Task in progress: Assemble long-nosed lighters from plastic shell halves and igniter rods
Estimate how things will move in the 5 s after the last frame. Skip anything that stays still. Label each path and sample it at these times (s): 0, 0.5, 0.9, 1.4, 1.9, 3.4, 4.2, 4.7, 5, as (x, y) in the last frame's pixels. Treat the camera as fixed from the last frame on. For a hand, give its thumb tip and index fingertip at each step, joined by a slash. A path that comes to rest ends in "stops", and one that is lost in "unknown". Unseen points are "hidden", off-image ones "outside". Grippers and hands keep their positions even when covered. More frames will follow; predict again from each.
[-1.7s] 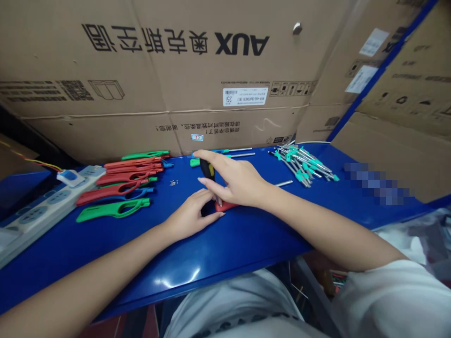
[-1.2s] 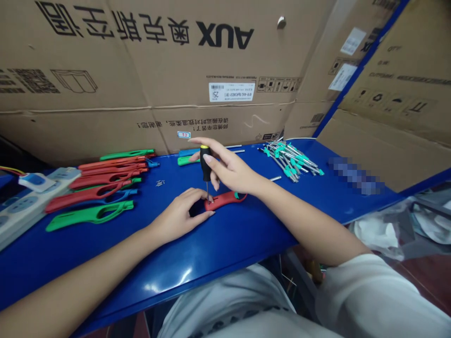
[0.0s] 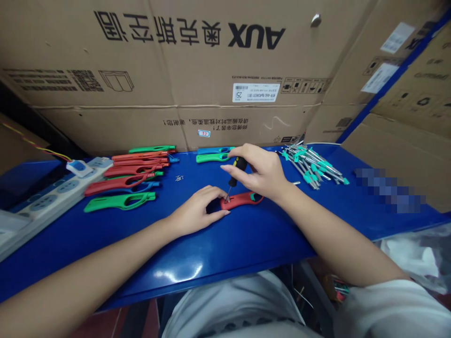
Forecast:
black and yellow screwdriver: (235, 176) (231, 174) (228, 173) (227, 173) (230, 177) (225, 177) stops
right hand: (225, 165)/(224, 156) (231, 159)/(218, 146) (229, 160)/(216, 147) (226, 163)/(217, 150) (222, 177)/(215, 162) (228, 168)/(210, 157) (230, 162)/(212, 152) (227, 165)/(212, 153) (226, 169)/(213, 156)

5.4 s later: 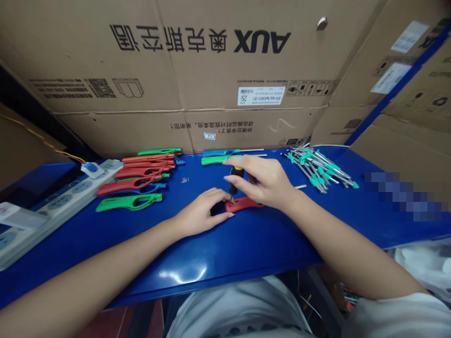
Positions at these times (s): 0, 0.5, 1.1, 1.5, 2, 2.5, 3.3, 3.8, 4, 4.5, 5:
black and yellow screwdriver: (235, 183) (232, 183) (230, 182) (237, 177) (234, 179) (247, 167) (293, 150) (281, 163) stops
red long-nosed lighter: (249, 202) (250, 203) (240, 203) (250, 196) (250, 199) (245, 201) (227, 147) stops
left hand: (234, 215)/(234, 205) (235, 214)/(236, 207) (239, 212)/(236, 205) (239, 214)/(236, 204) (237, 214)/(235, 204) (223, 214)/(227, 205) (209, 155)/(212, 151) (213, 153)/(214, 150) (211, 153)/(213, 149) (204, 149)/(203, 145) unknown
right hand: (229, 179)/(221, 166) (224, 180)/(222, 173) (219, 177)/(217, 170) (228, 173)/(229, 167) (231, 170)/(218, 166) (244, 153)/(238, 149) (288, 150)/(285, 145) (283, 170)/(277, 163) (283, 173)/(278, 166) (277, 164)/(276, 162) (265, 161)/(271, 171)

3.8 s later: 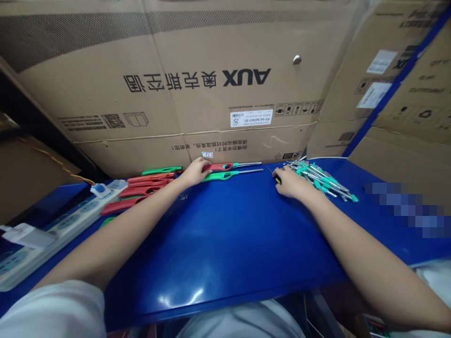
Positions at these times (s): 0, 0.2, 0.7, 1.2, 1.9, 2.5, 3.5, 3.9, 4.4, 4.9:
red plastic shell half: hidden hidden hidden hidden (232, 200) (226, 206) (235, 221) (234, 222) (236, 221) (231, 217)
left hand: (211, 170)/(212, 167) (209, 171)/(211, 166) (202, 167)/(201, 163) unknown
right hand: (279, 185)/(273, 178) (279, 187)/(274, 181) (273, 179)/(272, 177) (260, 177)/(266, 186) (245, 199)/(242, 192) (244, 206)/(244, 204) (248, 212)/(257, 211) (260, 190)/(258, 192) (310, 180)/(313, 177) (303, 165)/(308, 165)

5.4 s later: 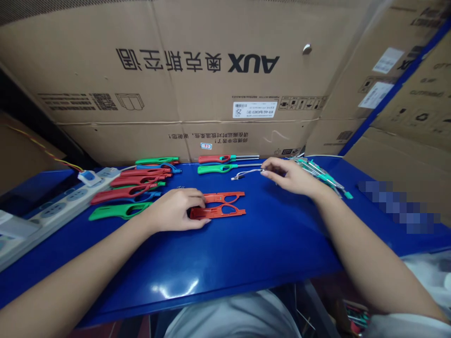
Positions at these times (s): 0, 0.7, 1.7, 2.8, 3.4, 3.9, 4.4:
metal igniter rod with teal tip: (271, 170) (239, 197) (234, 204) (244, 188) (248, 206) (250, 205) (251, 209)
left hand: (208, 219)/(209, 212) (221, 218)/(228, 199) (222, 215)/(226, 209) (220, 210)/(223, 196) (219, 201)/(219, 198) (215, 203)/(219, 204) (215, 209)/(216, 210)
right hand: (262, 174)/(262, 174) (240, 202)/(228, 199) (234, 209)/(227, 205) (244, 191)/(238, 188) (245, 206)/(240, 210) (247, 208)/(242, 208) (249, 212)/(249, 213)

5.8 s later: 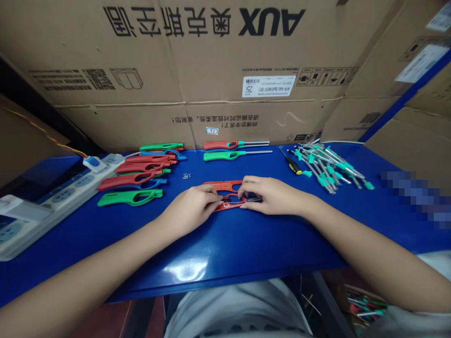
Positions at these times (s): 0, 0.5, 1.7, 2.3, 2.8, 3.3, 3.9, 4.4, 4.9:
metal igniter rod with teal tip: (259, 198) (259, 197) (259, 197) (261, 196) (261, 194) (260, 193) (261, 198) (267, 192) (269, 193)
left hand: (220, 203)/(224, 207) (213, 210)/(221, 200) (216, 214)/(235, 205) (220, 209)/(229, 207) (223, 211)/(231, 210) (222, 213)/(233, 212) (221, 212)/(231, 210) (223, 208)/(235, 204) (225, 205)/(232, 201)
right hand: (244, 208)/(240, 201) (243, 207)/(242, 204) (242, 207)/(239, 206) (240, 206)/(238, 203) (239, 205)/(238, 204) (247, 209)/(247, 207) (248, 205)/(244, 206) (292, 162)/(283, 153) (314, 171)/(307, 170)

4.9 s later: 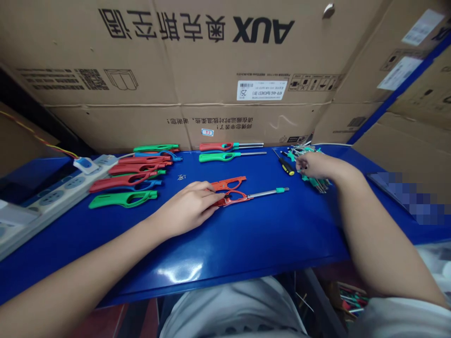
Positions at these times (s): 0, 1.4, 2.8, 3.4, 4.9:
small teal plastic trigger: hidden (292, 150) (232, 198) (229, 199) (231, 204)
right hand: (305, 172)/(299, 171) (289, 152)/(289, 153) (241, 198)/(239, 200) (237, 198)/(237, 202) (236, 204)/(228, 196)

